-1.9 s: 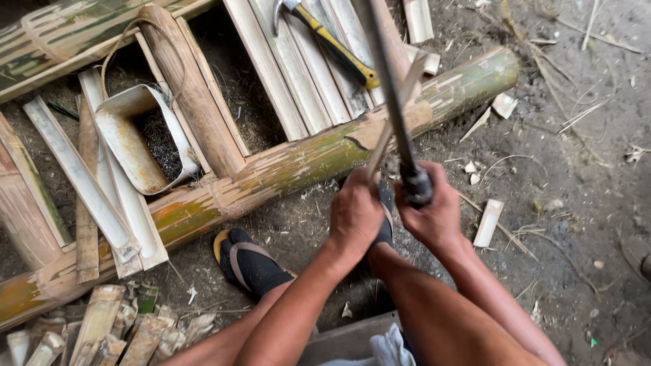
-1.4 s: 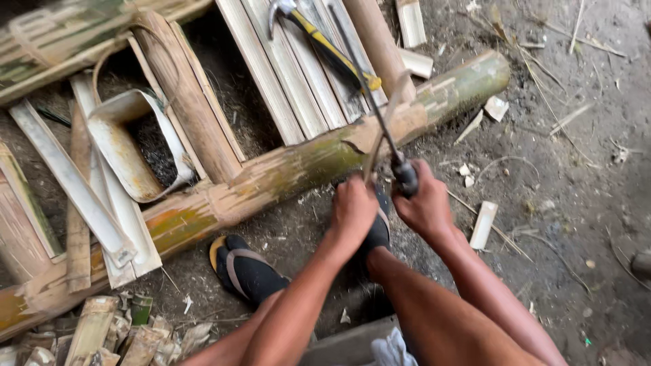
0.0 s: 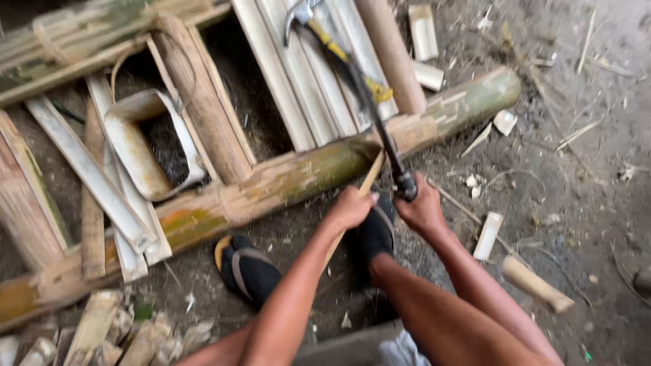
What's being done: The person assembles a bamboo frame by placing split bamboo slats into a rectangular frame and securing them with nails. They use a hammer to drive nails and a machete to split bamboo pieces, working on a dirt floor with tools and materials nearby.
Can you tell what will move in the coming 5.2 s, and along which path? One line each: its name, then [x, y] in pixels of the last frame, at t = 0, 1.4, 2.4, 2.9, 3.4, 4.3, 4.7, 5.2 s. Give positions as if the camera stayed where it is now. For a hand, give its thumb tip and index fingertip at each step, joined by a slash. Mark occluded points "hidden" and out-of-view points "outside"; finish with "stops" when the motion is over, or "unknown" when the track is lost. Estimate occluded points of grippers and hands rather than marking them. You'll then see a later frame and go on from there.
machete with wrapped handle: [380, 127] [446, 93] stops
yellow and black claw hammer: [336, 51] [336, 51] [336, 51] [336, 51] [336, 51] outside [260, 13] outside
pale split bamboo slat: [354, 206] [239, 56] [246, 69] stops
left hand: [375, 196]/[368, 203] [241, 97]/[258, 57] [250, 89]/[247, 101] [173, 143]/[177, 146] [150, 143]/[155, 145] outside outside outside
right hand: [396, 190]/[404, 180] [274, 131]/[290, 133] [268, 127]/[264, 100] [261, 123]/[260, 106] [268, 120]/[266, 110] [283, 33]/[288, 14] [253, 24]/[266, 28] [259, 17]/[274, 35]

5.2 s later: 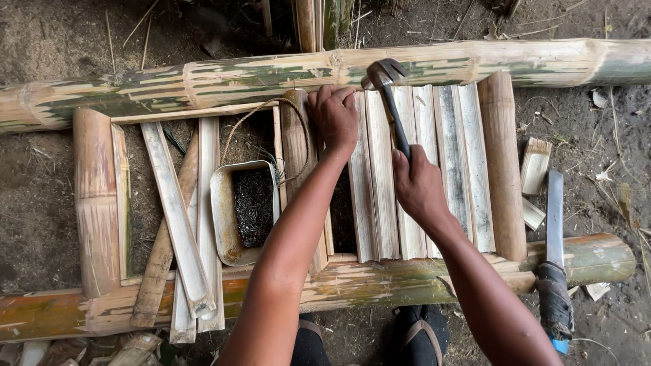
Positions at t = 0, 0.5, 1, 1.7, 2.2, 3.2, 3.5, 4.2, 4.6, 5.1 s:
yellow and black claw hammer: [397, 122] [407, 125] [405, 128] [378, 125] [355, 215] [403, 284] [412, 288] [403, 286] [416, 289] [417, 286]
pale split bamboo slat: [361, 178] [358, 179] [356, 180] [354, 177] [345, 202] [356, 195] [356, 187] [355, 185] [357, 177] [355, 175]
left hand: [353, 99]/[349, 92] [369, 130]/[351, 138] [366, 130]/[352, 137] [364, 129]/[351, 136] [243, 180]/[243, 176] [356, 247]/[358, 244] [364, 262]/[362, 265] [365, 261]/[363, 266] [360, 224]/[347, 205] [364, 221]/[347, 230]
right hand: [397, 153]/[401, 166] [403, 162]/[404, 168] [388, 154]/[392, 162] [381, 144]/[390, 157] [357, 254]/[360, 269] [414, 330]/[426, 337] [420, 335]/[428, 345] [413, 337]/[423, 345] [423, 336]/[423, 350] [420, 336]/[419, 339]

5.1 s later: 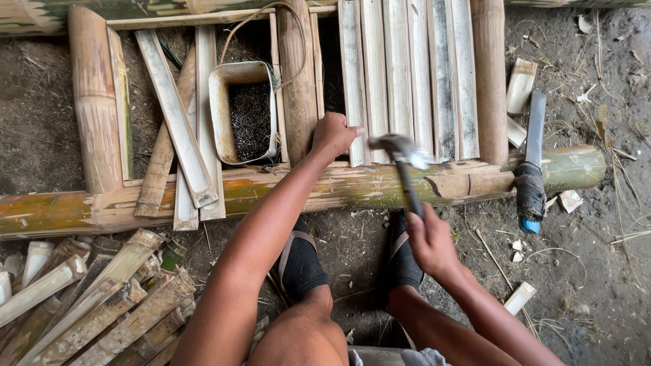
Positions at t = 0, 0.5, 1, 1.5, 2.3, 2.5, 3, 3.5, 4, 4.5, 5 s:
yellow and black claw hammer: [410, 191] [395, 188] [403, 196] [413, 117] [400, 106] stops
narrow white bamboo slat: [175, 118] [175, 118] [175, 118] [175, 109] [152, 130] [121, 128] [338, 90] [327, 105] [212, 116] [196, 111] [109, 171]
bunch of brown and white bamboo slats: [188, 128] [188, 128] [188, 128] [188, 128] [188, 128] [188, 128] [188, 128] [188, 128] [188, 128] [180, 130] [67, 215]
left hand: [361, 130]/[345, 136] [361, 130]/[343, 135] [362, 131]/[341, 135] [172, 105]/[162, 96] [155, 159]/[121, 142] [135, 173]/[104, 162] [350, 140]/[314, 104] [340, 119]/[320, 85] [222, 128]/[185, 100] [185, 117]/[183, 126] [133, 222]/[119, 217]
right hand: [411, 213]/[411, 223] [402, 207]/[405, 217] [405, 221]/[410, 221] [418, 148]/[431, 134] [193, 194]/[198, 189] [220, 201]/[221, 190] [331, 205]/[343, 172] [335, 206]/[348, 164] [267, 227]/[254, 195] [212, 170]/[213, 168] [157, 277]/[149, 240]

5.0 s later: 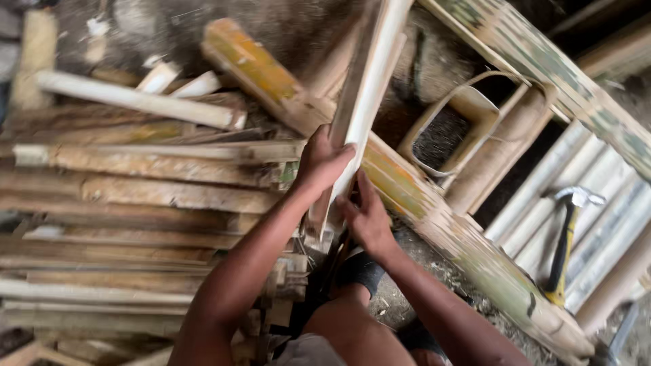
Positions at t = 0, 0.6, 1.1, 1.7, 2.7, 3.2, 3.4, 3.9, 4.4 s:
narrow white bamboo slat: [364, 102] [177, 210] hidden hidden hidden hidden hidden hidden hidden
bunch of brown and white bamboo slats: [353, 107] [157, 238] [169, 300] stops
long wide bamboo slat: hidden outside outside outside [153, 324] [175, 296] [175, 296] [169, 298] [180, 307]
left hand: [353, 146]/[339, 133] [204, 213]/[177, 227] [228, 275]/[201, 265] [245, 274]/[203, 265] [190, 289]/[183, 285] [196, 307]/[168, 340] [200, 319]/[165, 347] [216, 274]/[184, 284] [164, 285]/[186, 277]
right hand: [338, 196]/[351, 167] [260, 242]/[251, 211] [278, 291]/[258, 256] [291, 237]/[288, 230] [276, 319]/[258, 304] [274, 316]/[254, 296] [272, 317]/[251, 299] [275, 303]/[260, 288] [277, 314]/[258, 291]

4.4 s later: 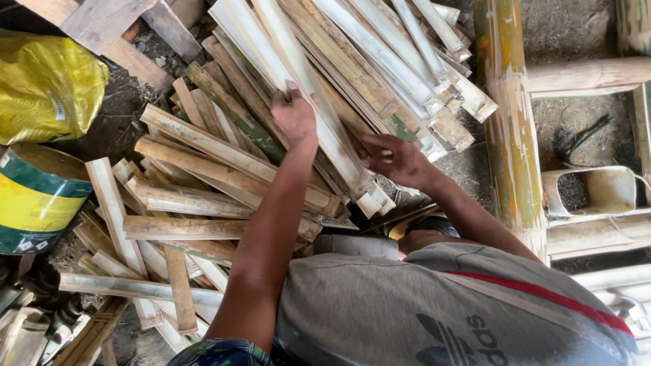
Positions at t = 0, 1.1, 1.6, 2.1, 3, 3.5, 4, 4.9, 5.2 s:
long wide bamboo slat: [308, 97] [616, 262] [585, 309] [577, 309] [571, 306] [577, 317] outside outside outside
left hand: [291, 81]/[301, 94] [551, 264]/[550, 260] [520, 293]/[516, 289] [524, 300]/[537, 282] [498, 290]/[529, 315] [513, 316]/[535, 322] outside/[557, 342] outside outside
right hand: [366, 165]/[361, 141] [475, 299]/[472, 306] [459, 308]/[453, 314] [461, 309]/[453, 309] [469, 309]/[457, 308] [476, 353]/[466, 352] outside outside outside

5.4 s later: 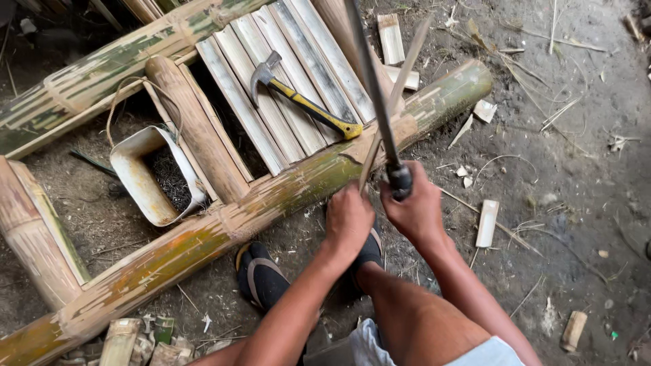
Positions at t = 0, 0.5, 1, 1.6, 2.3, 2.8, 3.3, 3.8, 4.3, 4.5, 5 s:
machete with wrapped handle: [379, 107] [363, 122] [361, 126] [371, 131] [382, 123] [373, 123] [368, 143] [417, 83] [375, 66] stops
long wide bamboo slat: [362, 183] [354, 194] [350, 192] [354, 198] [363, 208] [351, 193] [343, 214] [268, 181] [217, 126] [208, 129] [195, 125]
left hand: [364, 191]/[361, 187] [361, 194]/[355, 199] [356, 192]/[350, 199] [360, 196]/[354, 200] [367, 201]/[362, 202] [359, 197]/[349, 199] [354, 197]/[346, 201] [281, 137]/[279, 149] [204, 84]/[171, 96] [157, 142]/[144, 132] [171, 207]/[173, 207]
right hand: [383, 185]/[396, 170] [378, 184]/[390, 172] [377, 188]/[385, 177] [384, 197]/[396, 191] [393, 183]/[403, 171] [385, 188]/[395, 180] [379, 197]/[385, 190] [413, 119]/[424, 106] [234, 153]/[243, 143] [218, 150]/[225, 127] [211, 155]/[221, 131]

